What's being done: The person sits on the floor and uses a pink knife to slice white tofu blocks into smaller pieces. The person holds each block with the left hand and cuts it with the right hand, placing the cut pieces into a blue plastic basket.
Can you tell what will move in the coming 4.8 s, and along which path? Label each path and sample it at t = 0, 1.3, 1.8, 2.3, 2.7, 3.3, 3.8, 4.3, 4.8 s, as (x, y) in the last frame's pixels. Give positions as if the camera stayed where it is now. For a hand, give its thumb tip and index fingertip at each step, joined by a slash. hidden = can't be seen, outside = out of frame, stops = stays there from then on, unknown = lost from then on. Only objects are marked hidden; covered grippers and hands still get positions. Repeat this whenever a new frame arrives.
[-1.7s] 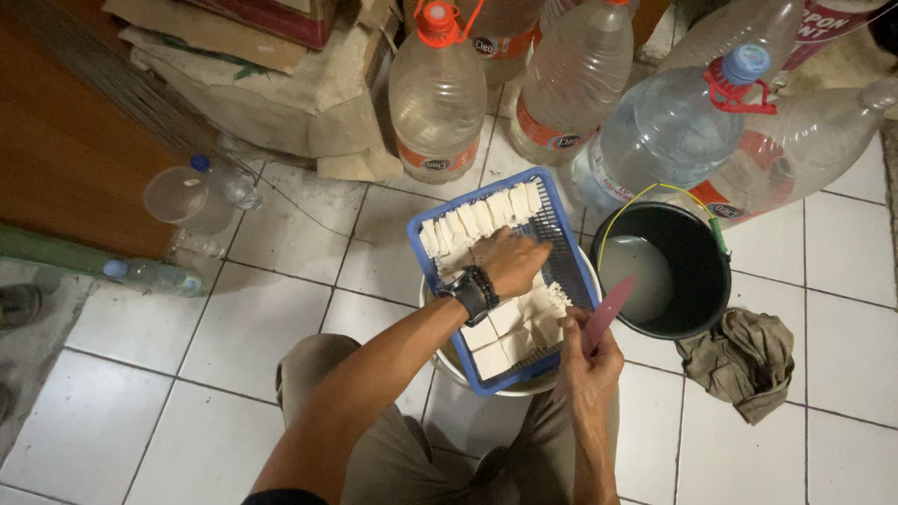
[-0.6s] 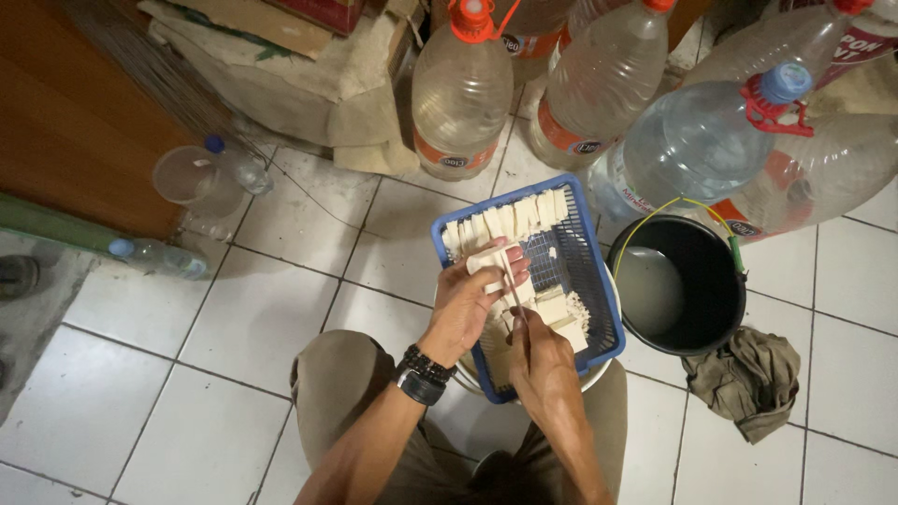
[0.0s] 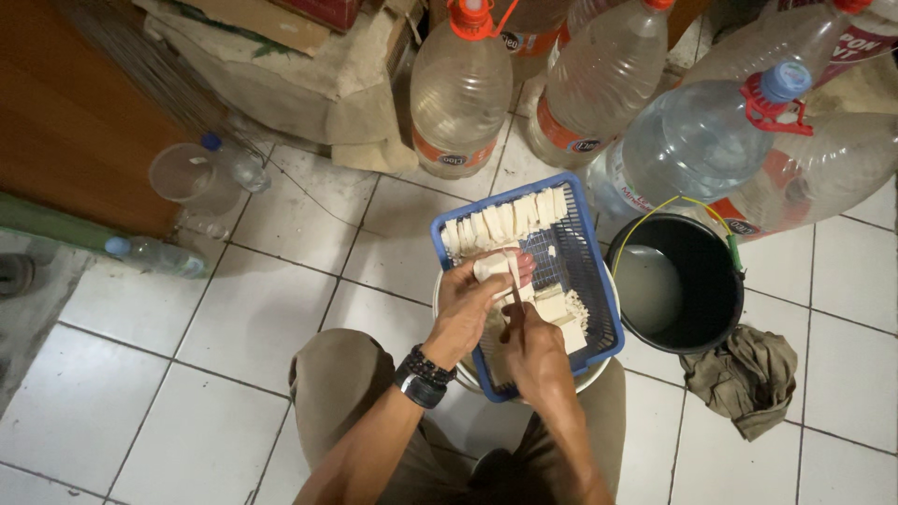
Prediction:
pink knife: (516, 296) (556, 287) (568, 237) (516, 283) (502, 288) (507, 294) (512, 285) (529, 285) (575, 241)
white tofu block: (495, 269) (484, 269) (474, 260) (475, 255) (478, 258) (488, 262) (474, 264) (478, 267) (480, 274)
left hand: (508, 277)/(518, 255) (505, 271)/(508, 256) (501, 258)/(487, 244) (482, 258)/(489, 234) (486, 262)/(497, 238) (498, 273)/(508, 250) (496, 262)/(494, 240) (497, 268)/(501, 249) (502, 264)/(491, 260)
right hand: (515, 323)/(508, 316) (537, 310)/(532, 296) (525, 250)/(535, 243) (523, 300)/(515, 297) (509, 311)/(503, 313) (507, 320)/(501, 306) (513, 309)/(501, 310) (521, 312)/(510, 310) (538, 262)/(539, 256)

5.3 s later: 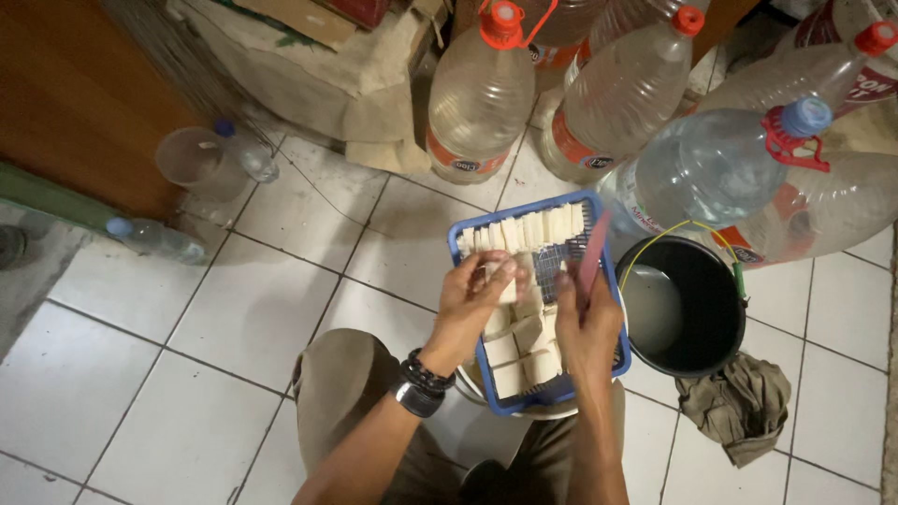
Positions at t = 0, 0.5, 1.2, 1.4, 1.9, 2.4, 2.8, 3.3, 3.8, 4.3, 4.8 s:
pink knife: (591, 261) (531, 302) (535, 310) (545, 304) (534, 308) (566, 270) (557, 239) (513, 299) (541, 295) (542, 264) (510, 261)
white tofu block: (500, 279) (511, 271) (491, 282) (485, 282) (488, 284) (501, 286) (483, 269) (494, 262) (497, 270) (505, 271) (495, 279)
left hand: (516, 271)/(513, 260) (521, 288)/(532, 255) (522, 286)/(527, 266) (519, 282)/(519, 258) (521, 284)/(526, 264) (511, 297)/(522, 267) (496, 269)/(492, 259) (499, 275)/(501, 252) (500, 280)/(504, 261) (478, 251)/(478, 240) (437, 229)/(436, 217)
right hand: (566, 280)/(571, 268) (535, 330)/(524, 329) (533, 332)/(507, 340) (541, 326)/(521, 324) (534, 337)/(515, 338) (532, 286)/(537, 278) (529, 250)/(548, 234) (517, 326)/(510, 318) (523, 323)/(526, 310) (505, 283)/(516, 276) (482, 277)/(502, 252)

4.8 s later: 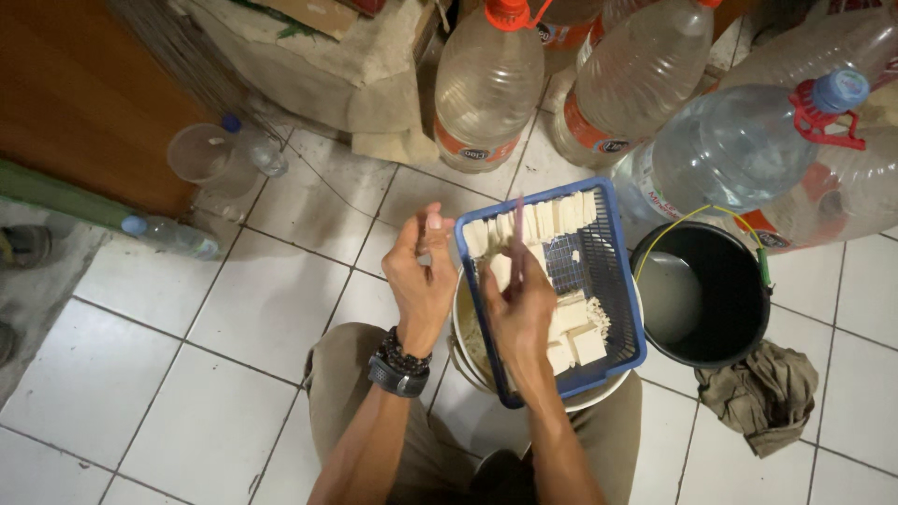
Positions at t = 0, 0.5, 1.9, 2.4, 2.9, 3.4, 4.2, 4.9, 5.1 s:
pink knife: (516, 250) (635, 342) (634, 350) (553, 314) (542, 306) (546, 313) (561, 310) (600, 244) (590, 266)
white tofu block: (535, 261) hidden (568, 277) (525, 277) (523, 278) (516, 286) (516, 286) (526, 286) (527, 287)
thin white tofu slice: hidden hidden hidden hidden hidden hidden (547, 287) (583, 251) (580, 253)
left hand: (439, 219)/(438, 206) (557, 301)/(568, 281) (563, 287)/(566, 262) (531, 280)/(537, 256) (533, 282)/(544, 262) (542, 289)/(544, 270) (537, 290)/(543, 273) (544, 286)/(537, 274) (544, 287)/(543, 274)
right hand: (488, 267)/(508, 241) (601, 343)/(608, 328) (599, 358)/(602, 348) (554, 343)/(548, 328) (546, 345)/(545, 342) (544, 339)/(517, 344) (555, 343)/(538, 339) (576, 262)/(593, 252) (576, 275)/(594, 260)

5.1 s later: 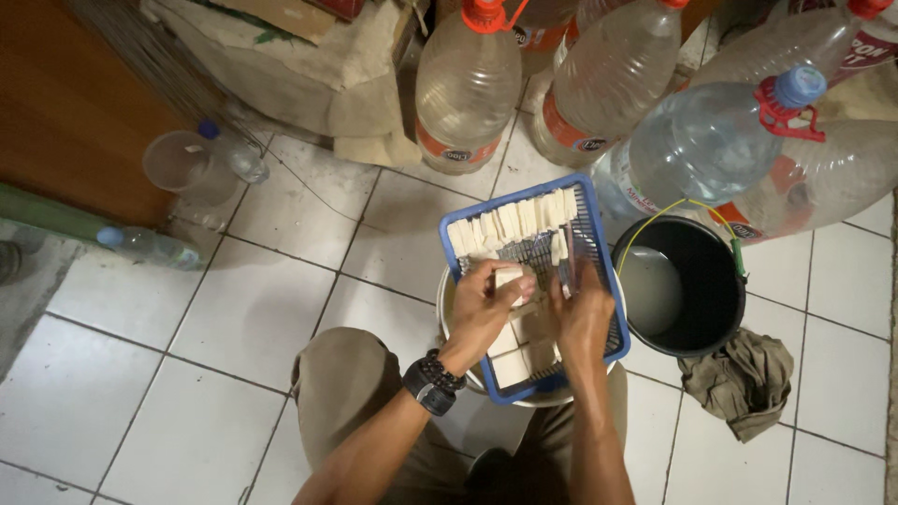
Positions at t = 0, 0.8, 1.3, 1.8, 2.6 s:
pink knife: (571, 261) (530, 307) (550, 307) (534, 315) (586, 246)
right hand: (558, 271)/(575, 256) (536, 338)/(532, 335) (543, 328)/(518, 338) (531, 337)/(513, 344) (556, 267)/(567, 264)

